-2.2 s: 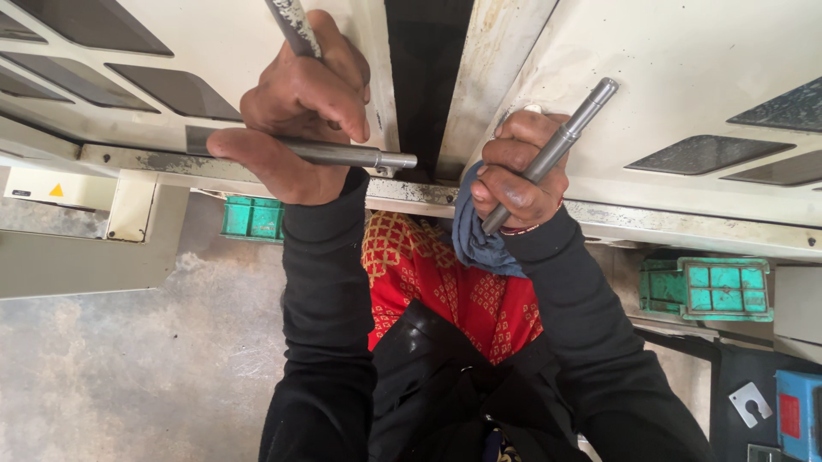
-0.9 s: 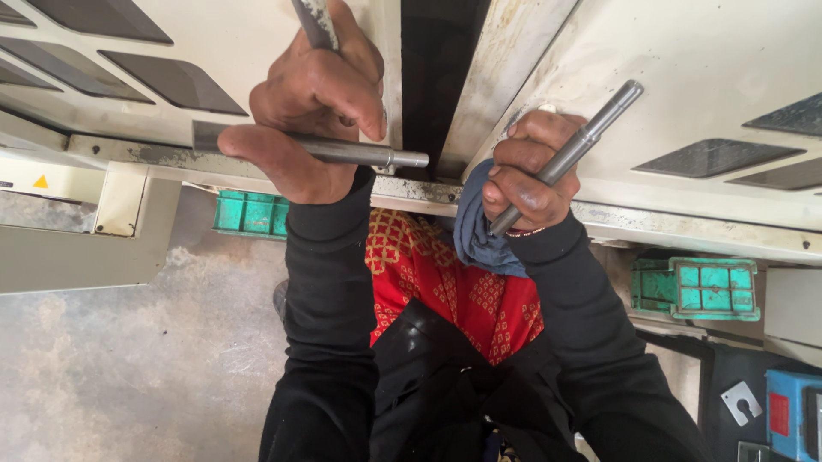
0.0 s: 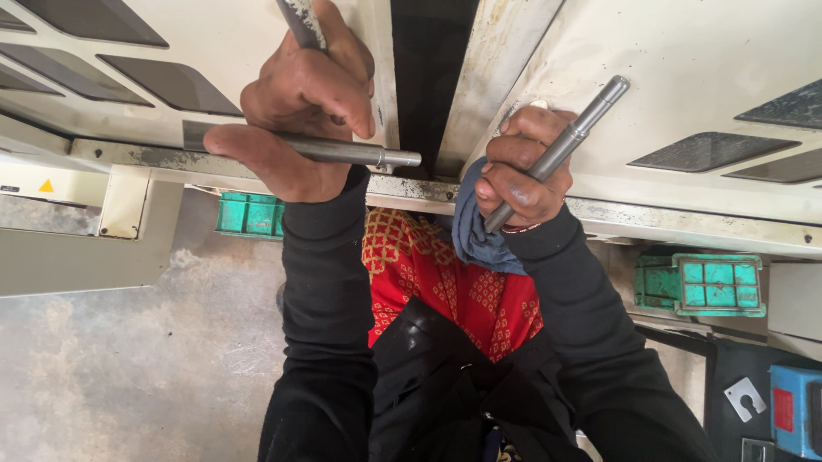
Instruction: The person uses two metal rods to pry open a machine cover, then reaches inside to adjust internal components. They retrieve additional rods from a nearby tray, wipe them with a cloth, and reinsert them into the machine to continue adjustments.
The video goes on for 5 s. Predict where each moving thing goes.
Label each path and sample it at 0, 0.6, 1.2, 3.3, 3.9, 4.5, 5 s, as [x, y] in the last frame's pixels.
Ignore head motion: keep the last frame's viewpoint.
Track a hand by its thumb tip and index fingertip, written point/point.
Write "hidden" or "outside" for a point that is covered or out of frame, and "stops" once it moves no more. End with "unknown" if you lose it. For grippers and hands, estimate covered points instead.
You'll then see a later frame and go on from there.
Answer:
stepped steel rod: [303, 149] [300, 149] [305, 150] outside outside outside outside
stepped steel rod: [556, 154] [555, 154] [557, 156] [546, 156] [534, 164] [531, 161] [532, 156]
cream sliding machine door with windows: [180, 71] [183, 71] [189, 64] [45, 69] outside outside outside
left hand: [193, 156]/[360, 124] [186, 157]/[354, 123] [192, 164]/[360, 127] outside outside outside outside
right hand: [466, 174]/[488, 181] [461, 167]/[488, 181] [462, 171]/[491, 181] [464, 180]/[487, 186] [461, 195]/[481, 182] [461, 190]/[478, 177] [458, 184]/[479, 175]

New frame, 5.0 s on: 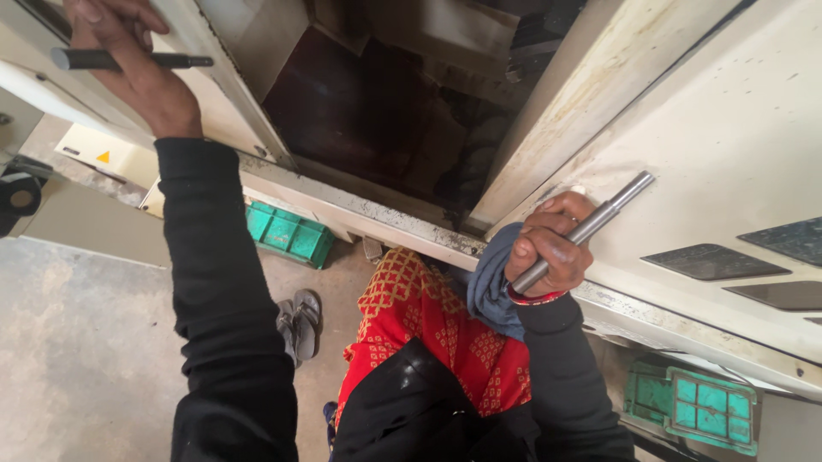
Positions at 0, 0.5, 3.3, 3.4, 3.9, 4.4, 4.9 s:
stepped steel rod: [132, 60] [131, 61] hidden hidden hidden [149, 90] [325, 39]
stepped steel rod: [583, 231] [579, 231] hidden hidden hidden hidden [459, 215]
cream sliding machine door with windows: [122, 77] [118, 67] hidden hidden hidden [124, 34] [124, 34]
cream sliding machine door with windows: [694, 180] [694, 180] outside outside outside outside hidden
blue cloth: [492, 285] [492, 285] [790, 411] [792, 413] [809, 431] [694, 349] [694, 349]
right hand: [518, 239]/[533, 236] [512, 234]/[527, 235] outside outside outside unknown

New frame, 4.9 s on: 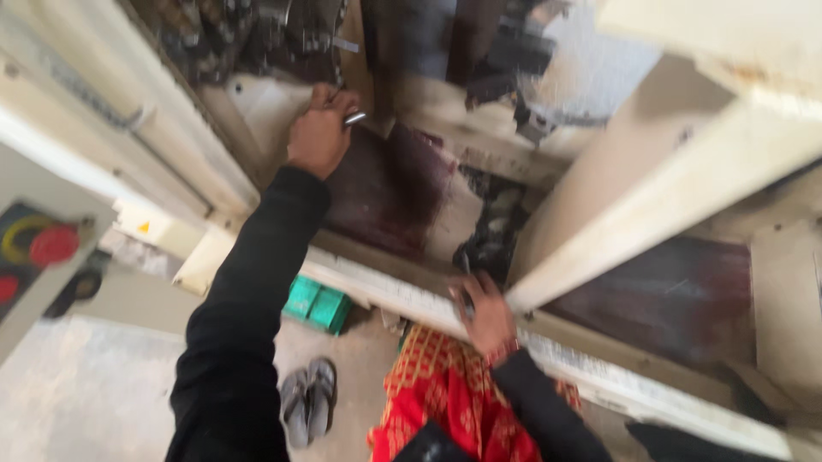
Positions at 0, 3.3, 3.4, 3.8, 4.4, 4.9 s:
stepped steel rod: [349, 119] [350, 226] [347, 225] [378, 248] [695, 253] [709, 223]
stepped steel rod: [342, 44] hidden hidden hidden [720, 368] [739, 359]
left hand: [348, 117]/[352, 105] [354, 225]/[349, 211] [350, 228]/[346, 214] [390, 241]/[391, 236] [727, 256]/[722, 270] [737, 191]/[730, 201]

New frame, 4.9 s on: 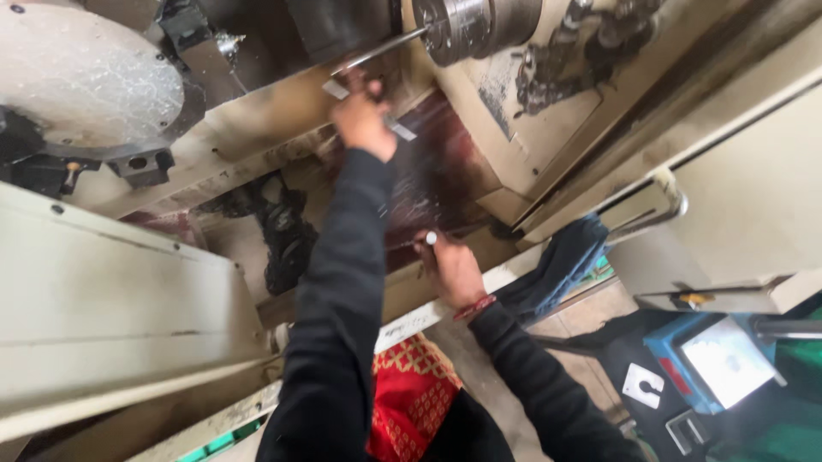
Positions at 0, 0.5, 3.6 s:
stepped steel rod: [369, 110] [334, 340] [364, 328]
left hand: [353, 68]/[364, 76] [340, 332]/[336, 321] [364, 341]/[362, 319]
right hand: [418, 247]/[422, 240] [415, 266]/[418, 235] [478, 56]/[463, 60]

